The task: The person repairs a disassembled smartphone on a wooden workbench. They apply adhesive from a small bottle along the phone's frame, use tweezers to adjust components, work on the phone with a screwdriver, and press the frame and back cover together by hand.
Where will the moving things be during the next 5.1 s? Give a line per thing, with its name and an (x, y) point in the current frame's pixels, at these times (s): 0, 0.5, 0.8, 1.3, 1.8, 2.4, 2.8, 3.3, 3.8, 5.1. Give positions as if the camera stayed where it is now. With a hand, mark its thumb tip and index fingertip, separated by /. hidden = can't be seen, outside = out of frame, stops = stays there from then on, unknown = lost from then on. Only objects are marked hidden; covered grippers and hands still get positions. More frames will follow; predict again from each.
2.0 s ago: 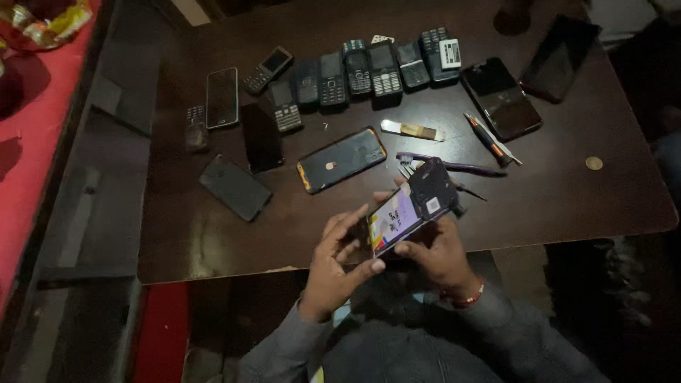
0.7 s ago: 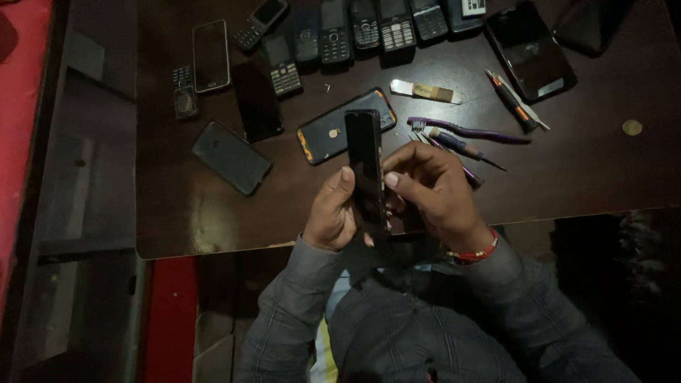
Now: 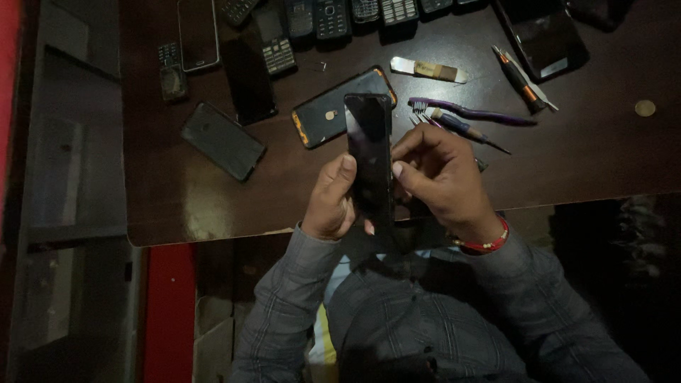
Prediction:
smartphone with exposed battery: (370, 162) (372, 161) (376, 161) (381, 160) (384, 157) (388, 161) (370, 178) (374, 185) (373, 179) (344, 163)
left hand: (345, 155)/(381, 161) (348, 155)/(382, 161) (351, 157)/(386, 161) (356, 159)/(388, 163) (358, 157)/(389, 158) (374, 189)/(384, 166) (356, 205)/(355, 184) (355, 204)/(357, 178) (340, 206)/(343, 184) (311, 182)/(309, 168)
right hand: (395, 168)/(395, 163) (399, 167)/(400, 164) (403, 168)/(405, 165) (410, 167)/(415, 165) (415, 162)/(418, 159) (426, 190)/(417, 153) (426, 196)/(418, 166) (424, 194)/(423, 159) (421, 190)/(423, 159) (385, 213)/(363, 183)

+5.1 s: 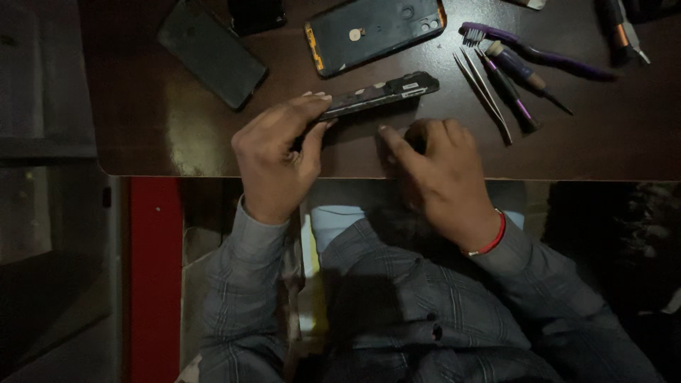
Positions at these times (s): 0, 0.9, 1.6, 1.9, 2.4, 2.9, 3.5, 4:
smartphone with exposed battery: (367, 99) (405, 112) stops
small round fingerprint sensor: (356, 34) (356, 34) (355, 34) (354, 38) (395, 84) (458, 155) (453, 172) (450, 170)
left hand: (324, 119)/(324, 101) (366, 156)/(375, 127) (353, 56)/(340, 42) (353, 48)/(338, 33) (372, 59)/(359, 44) (437, 171)/(446, 156) (432, 185)/(445, 171) (439, 178)/(442, 157)
right hand: (406, 167)/(387, 127) (507, 109)/(510, 95) (492, 115)/(503, 97) (494, 121)/(505, 102) (493, 122)/(504, 105) (473, 166)/(468, 151) (460, 187)/(454, 171) (452, 181)/(456, 165)

